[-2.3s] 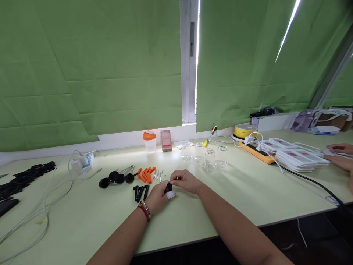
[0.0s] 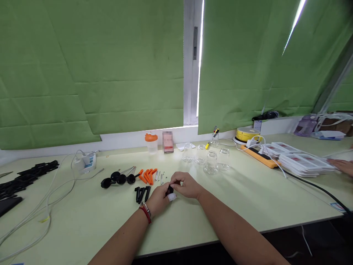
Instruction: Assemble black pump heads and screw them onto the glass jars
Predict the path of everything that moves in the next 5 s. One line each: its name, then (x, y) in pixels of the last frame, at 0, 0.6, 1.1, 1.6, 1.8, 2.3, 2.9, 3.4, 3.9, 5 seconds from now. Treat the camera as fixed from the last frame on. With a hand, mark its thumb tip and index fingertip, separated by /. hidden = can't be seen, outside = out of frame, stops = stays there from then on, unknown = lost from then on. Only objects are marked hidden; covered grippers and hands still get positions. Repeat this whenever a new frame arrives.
black L-shaped nozzle: (170, 189) (171, 188) (176, 194) (175, 194) (174, 195) (174, 194) (174, 195) (173, 197) hidden hidden
bunch of black L-shaped nozzles: (142, 194) (142, 194) (145, 195) (156, 195) (160, 194) (170, 194) (170, 197) (165, 196) (161, 199) hidden
left hand: (175, 195)/(175, 192) (170, 193)/(171, 184) (149, 184)/(151, 187) (162, 187)/(162, 191) (167, 185)/(168, 189) (168, 179)/(171, 183) (169, 186)/(171, 187) (163, 181)/(166, 181) (151, 174)/(154, 175) (151, 173)/(154, 174)
right hand: (173, 186)/(170, 186) (173, 189)/(171, 184) (174, 187)/(175, 187) (172, 188)/(175, 186) (172, 189)/(174, 187) (175, 187)/(175, 186) (175, 187)/(175, 187) (168, 186)/(168, 186) (159, 207)/(156, 192) (179, 178)/(177, 170)

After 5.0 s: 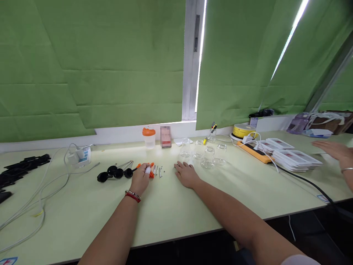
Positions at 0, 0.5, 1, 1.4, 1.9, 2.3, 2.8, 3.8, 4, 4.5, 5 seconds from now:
black pump head with metal tube: (129, 173) (129, 173) (132, 172) (137, 171) (144, 171) (151, 171) (157, 172) (162, 176) (163, 174) (161, 171) (159, 171)
black pump head with metal tube: (119, 173) (121, 173) (122, 173) (128, 174) (136, 174) (143, 174) (150, 173) hidden hidden hidden hidden
black pump head with metal tube: (112, 171) (114, 169) (115, 167) (122, 167) (131, 166) (138, 166) (144, 165) (141, 164) stops
black pump head with metal tube: (103, 177) (100, 176) hidden hidden hidden hidden hidden (132, 170) stops
bunch of orange levers: (148, 169) (148, 169) (148, 169) (149, 167) (157, 169) (163, 169) (168, 168) (170, 166) (170, 165) (171, 161) (169, 162)
bunch of small metal springs: (158, 171) (158, 171) (158, 171) (158, 171) (161, 170) (166, 169) (171, 168) (171, 168) (172, 167) (173, 166) (172, 164)
left hand: (148, 167)/(151, 168) (122, 165)/(119, 162) (120, 167)/(117, 165) (125, 168)/(125, 165) (133, 168)/(133, 164) (140, 167)/(139, 164) (145, 167)/(145, 164) (168, 180)/(170, 168) (168, 176)/(169, 171) (166, 175)/(165, 162) (159, 176)/(161, 164)
right hand: (176, 172)/(174, 165) (177, 168)/(175, 162) (177, 168)/(175, 162) (178, 168)/(176, 162) (178, 168)/(177, 162) (179, 169)/(177, 162) (181, 168)/(179, 160) (172, 174)/(172, 169) (173, 171)/(174, 169) (173, 171)/(171, 169) (173, 174)/(170, 170)

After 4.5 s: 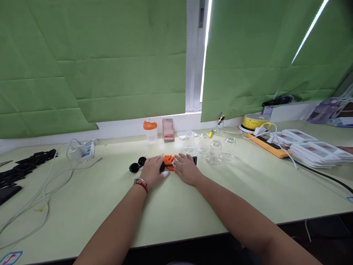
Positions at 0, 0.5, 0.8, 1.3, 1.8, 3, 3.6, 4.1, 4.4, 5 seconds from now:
black pump head with metal tube: (162, 167) (161, 167) (159, 167) (155, 161) (155, 159) (160, 168) (160, 170) (163, 174) (158, 172) (156, 166)
orange lever: hidden hidden hidden (173, 165) (178, 150) (176, 162) (176, 168) (173, 171) (171, 170) (168, 162)
left hand: (168, 172)/(167, 158) (160, 172)/(163, 160) (159, 171)/(162, 164) (158, 164)/(157, 158) (158, 163)/(156, 151) (160, 177)/(165, 162) (162, 178)/(165, 162) (160, 163)/(169, 165) (157, 162)/(164, 162) (153, 160)/(158, 159)
right hand: (175, 168)/(173, 165) (175, 171)/(172, 166) (176, 171)/(175, 169) (177, 167)/(176, 170) (185, 154)/(184, 158) (182, 168)/(179, 169) (182, 173)/(178, 175) (183, 177)/(178, 178) (179, 176)/(180, 178) (176, 170)/(179, 170)

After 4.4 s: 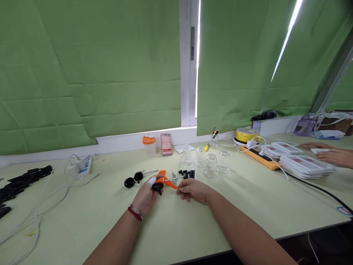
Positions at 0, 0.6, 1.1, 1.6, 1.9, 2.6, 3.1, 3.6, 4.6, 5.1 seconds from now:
black pump head with metal tube: (158, 187) (156, 181) (159, 184) (158, 185) (159, 187) (175, 199) stops
orange lever: (170, 184) (167, 176) (170, 180) (170, 182) (171, 184) (186, 201) (186, 200) (187, 199) (190, 202) (179, 196)
small metal spring: hidden hidden hidden hidden (183, 174) (178, 183) (176, 182) (173, 181) (173, 182) hidden
left hand: (157, 176)/(163, 176) (153, 174)/(158, 174) (159, 176)/(160, 177) (158, 176)/(160, 177) (160, 177)/(161, 180) (175, 188)/(179, 191) stops
right hand: (178, 190)/(179, 193) (175, 184)/(178, 184) (180, 185)/(181, 186) (182, 184)/(182, 186) (184, 175)/(184, 175) (180, 176)/(181, 176) (178, 175)/(180, 175) (174, 180)/(174, 178) (174, 185)/(172, 181) (173, 185)/(171, 188)

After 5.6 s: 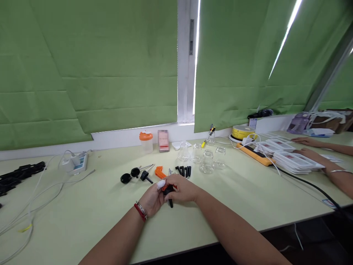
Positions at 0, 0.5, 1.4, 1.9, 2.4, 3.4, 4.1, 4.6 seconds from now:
black pump head with metal tube: (169, 190) (167, 195) (158, 183) (155, 180) (158, 182) (155, 179) (156, 179) (158, 174)
black L-shaped nozzle: (189, 171) (189, 171) (191, 170) (183, 169) (170, 183) (169, 183) (168, 184) (170, 189)
orange lever: (164, 187) (173, 186) (165, 175) (159, 169) (159, 171) (152, 178) (153, 178) (163, 176)
left hand: (167, 181)/(173, 181) (173, 189)/(175, 186) (162, 176)/(162, 176) (160, 175)/(160, 172) (160, 175)/(159, 170) (164, 184)/(160, 175) (163, 185)/(161, 172) (166, 184)/(159, 166)
right hand: (166, 201)/(164, 191) (166, 200)/(161, 185) (192, 170)/(192, 171) (182, 171)/(180, 170) (172, 185)/(167, 184) (171, 186)/(167, 183) (170, 186)/(162, 183) (167, 185)/(165, 181)

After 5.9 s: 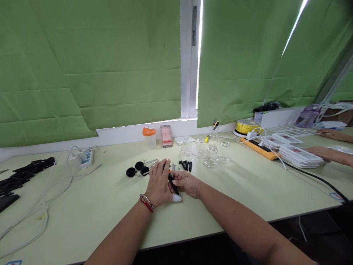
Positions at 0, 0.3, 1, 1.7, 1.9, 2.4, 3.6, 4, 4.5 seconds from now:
black pump head with metal tube: (169, 177) (170, 178) (171, 179) (169, 177) (163, 174) (166, 185) (169, 188) stops
black L-shaped nozzle: (175, 188) (176, 189) (176, 191) (173, 188) (170, 184) (161, 175) (167, 178) (170, 178) (170, 178)
orange lever: (169, 172) (167, 164) hidden hidden hidden (156, 192) (158, 193) stops
left hand: (177, 193)/(171, 161) (180, 196)/(173, 163) (180, 199)/(175, 165) (178, 194)/(172, 163) (170, 176)/(165, 162) (162, 168)/(171, 172) (170, 170)/(176, 174) (173, 171)/(178, 182) (174, 171)/(177, 181)
right hand: (172, 182)/(167, 180) (172, 183)/(167, 181) (172, 184)/(167, 181) (171, 177)/(167, 179) (183, 163)/(180, 164) (180, 171)/(180, 175) (174, 171)/(173, 173) (173, 179)/(171, 177) (172, 182)/(173, 180)

